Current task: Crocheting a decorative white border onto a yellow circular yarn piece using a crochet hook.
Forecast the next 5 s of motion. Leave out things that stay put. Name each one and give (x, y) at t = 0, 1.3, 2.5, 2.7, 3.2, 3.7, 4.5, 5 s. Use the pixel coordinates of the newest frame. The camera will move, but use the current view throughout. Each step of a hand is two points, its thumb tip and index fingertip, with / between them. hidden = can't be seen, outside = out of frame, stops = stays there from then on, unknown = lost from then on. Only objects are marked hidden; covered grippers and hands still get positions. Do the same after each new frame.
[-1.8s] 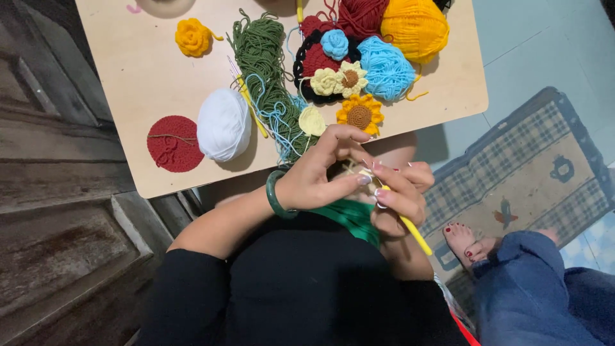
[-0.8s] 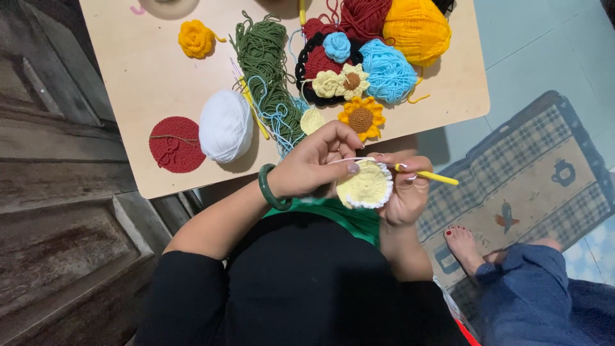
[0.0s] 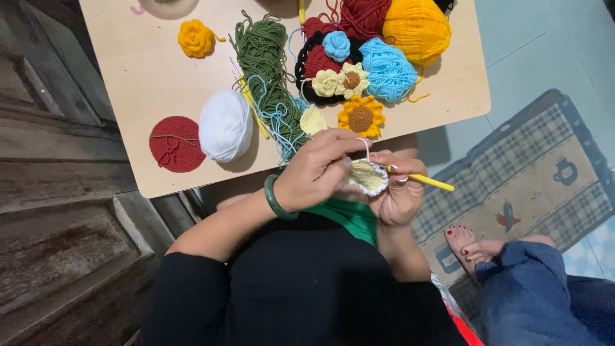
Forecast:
yellow-handled crochet hook: (412, 176) (411, 202) (410, 183) (401, 190) (401, 207) (404, 206) (414, 195) (381, 194)
yellow crocheted circle with white border: (366, 177) (357, 197) (342, 203) (348, 197) (356, 202) (359, 201) (335, 199) (351, 186)
left hand: (348, 158)/(370, 145) (372, 186)/(376, 131) (359, 191)/(380, 144) (360, 182)/(374, 134) (377, 189)/(388, 142) (381, 190)/(388, 134) (359, 186)/(379, 140) (370, 171)/(382, 124)
right hand: (404, 175)/(395, 171) (400, 201)/(394, 198) (411, 184)/(401, 183) (387, 186)/(386, 177) (386, 200)/(388, 199) (384, 203)/(387, 202) (408, 197)/(400, 193) (368, 176)/(371, 183)

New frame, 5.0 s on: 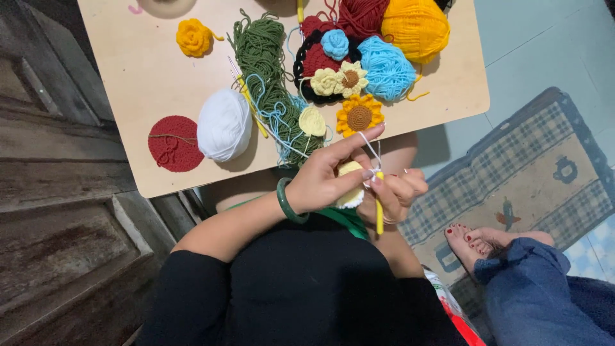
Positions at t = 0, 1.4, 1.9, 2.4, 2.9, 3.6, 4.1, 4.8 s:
yellow-handled crochet hook: (380, 195) (396, 184) (400, 172) (407, 174) (410, 176) (413, 201) (399, 211) (395, 210)
yellow crocheted circle with white border: (350, 186) (346, 181) (346, 180) (353, 179) (349, 170) (345, 166) (345, 166) (347, 174)
left hand: (369, 172)/(381, 125) (359, 167)/(374, 117) (354, 156)/(366, 112) (359, 172)/(368, 114) (356, 172)/(366, 124) (349, 166)/(362, 125) (351, 161)/(362, 122) (358, 172)/(352, 105)
right hand: (367, 176)/(370, 184) (380, 174)/(376, 165) (393, 168)/(388, 162) (398, 172)/(391, 167) (400, 175)/(390, 174) (391, 197)/(380, 192) (376, 200)/(369, 193) (378, 194)/(370, 188)

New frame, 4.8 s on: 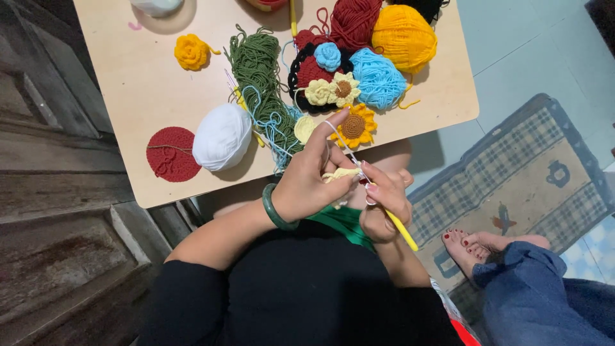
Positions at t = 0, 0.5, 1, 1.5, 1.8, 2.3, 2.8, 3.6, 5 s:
yellow-handled crochet hook: (389, 213) (401, 203) (411, 185) (405, 184) (402, 193) (401, 181) (383, 201) (402, 189) (395, 173)
yellow crocheted circle with white border: (341, 179) (344, 186) (332, 175) (338, 181) (339, 166) (340, 163) (339, 140) (344, 150) (338, 195)
left hand: (352, 177)/(344, 112) (362, 179)/(360, 119) (347, 172)/(347, 107) (353, 173)/(363, 114) (353, 176)/(355, 119) (315, 147)/(303, 142) (354, 166)/(352, 159) (352, 175)/(354, 168) (341, 176)/(358, 164)
right hand: (372, 198)/(364, 193) (386, 197)/(377, 191) (410, 190)/(392, 182) (403, 186)/(388, 179) (399, 188)/(389, 183) (399, 181)/(388, 175) (373, 199)/(367, 188) (406, 190)/(393, 182) (402, 171)/(373, 175)

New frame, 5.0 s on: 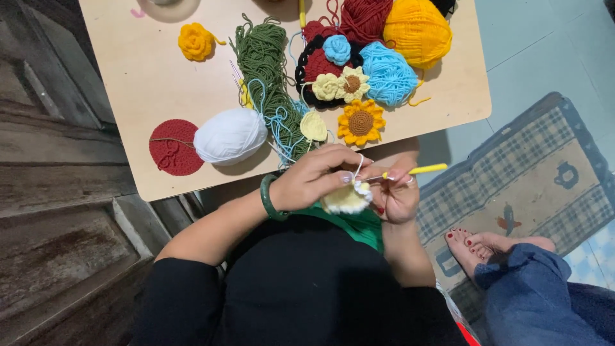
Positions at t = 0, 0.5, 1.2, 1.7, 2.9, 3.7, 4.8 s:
yellow-handled crochet hook: (404, 173) (406, 193) (412, 208) (413, 214) (407, 208) (404, 192) (409, 200)
yellow crocheted circle with white border: (346, 195) (347, 186) (355, 190) (354, 194) (354, 198) (348, 200) (330, 200)
left hand: (350, 176)/(367, 164) (366, 185)/(373, 148) (363, 172)/(381, 149) (370, 186)/(387, 160) (374, 188)/(388, 151) (372, 191)/(390, 120) (355, 195)/(380, 139)
right hand: (410, 170)/(380, 174) (406, 196)/(394, 189) (406, 211)/(395, 198) (406, 221)/(391, 206) (401, 212)/(391, 207) (403, 193)/(394, 187) (402, 206)/(387, 198)

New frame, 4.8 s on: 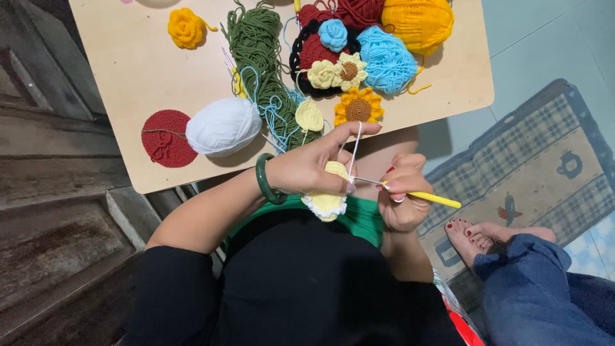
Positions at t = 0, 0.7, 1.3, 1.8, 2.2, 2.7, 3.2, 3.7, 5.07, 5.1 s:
yellow-handled crochet hook: (407, 192) (412, 189) (397, 168) (391, 210) (385, 208) (398, 189) (403, 189) (401, 176) (394, 182) (394, 182)
yellow crocheted circle with white border: (327, 192) (326, 194) (339, 187) (354, 191) (358, 188) (347, 181) (335, 180) (335, 175) (340, 177) (339, 178)
left hand: (352, 187)/(378, 129) (347, 194)/(381, 145) (359, 182)/(386, 129) (368, 181)/(384, 128) (376, 184)/(382, 133) (364, 173)/(370, 112) (354, 168)/(370, 112) (352, 167)/(375, 115) (361, 165)/(379, 106) (361, 164)/(379, 105)
right hand: (400, 198)/(385, 190) (407, 197)/(388, 191) (404, 166)/(392, 163) (371, 198)/(376, 192) (375, 192)/(375, 196) (392, 192)/(386, 186) (396, 194)/(390, 186) (399, 178)/(393, 171) (391, 187)/(384, 179) (391, 187)/(383, 179)

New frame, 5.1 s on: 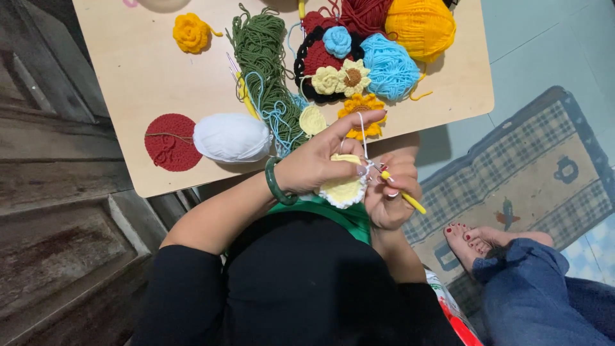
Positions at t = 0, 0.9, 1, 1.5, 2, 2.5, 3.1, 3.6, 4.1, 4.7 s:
yellow-handled crochet hook: (397, 186) (402, 180) (396, 181) (395, 186) (392, 191) (390, 194) (400, 180) (388, 181) (402, 166) (402, 164)
yellow crocheted circle with white border: (343, 182) (335, 182) (340, 181) (341, 185) (350, 184) (351, 184) (323, 173) (339, 176) (350, 174) (352, 176)
left hand: (365, 169)/(384, 110) (357, 172)/(382, 120) (359, 169)/(382, 117) (362, 171)/(388, 118) (369, 172)/(394, 113) (372, 174)/(394, 114) (343, 163)/(377, 116) (360, 165)/(389, 119) (355, 151)/(372, 105) (357, 172)/(374, 115)
right hand: (394, 192)/(386, 184) (407, 181)/(398, 177) (394, 177)/(388, 171) (390, 193)/(382, 183) (376, 187)/(382, 187) (369, 170)/(382, 188) (401, 184)/(389, 178) (374, 175)/(377, 165) (400, 166)/(395, 161) (402, 166)/(397, 161)

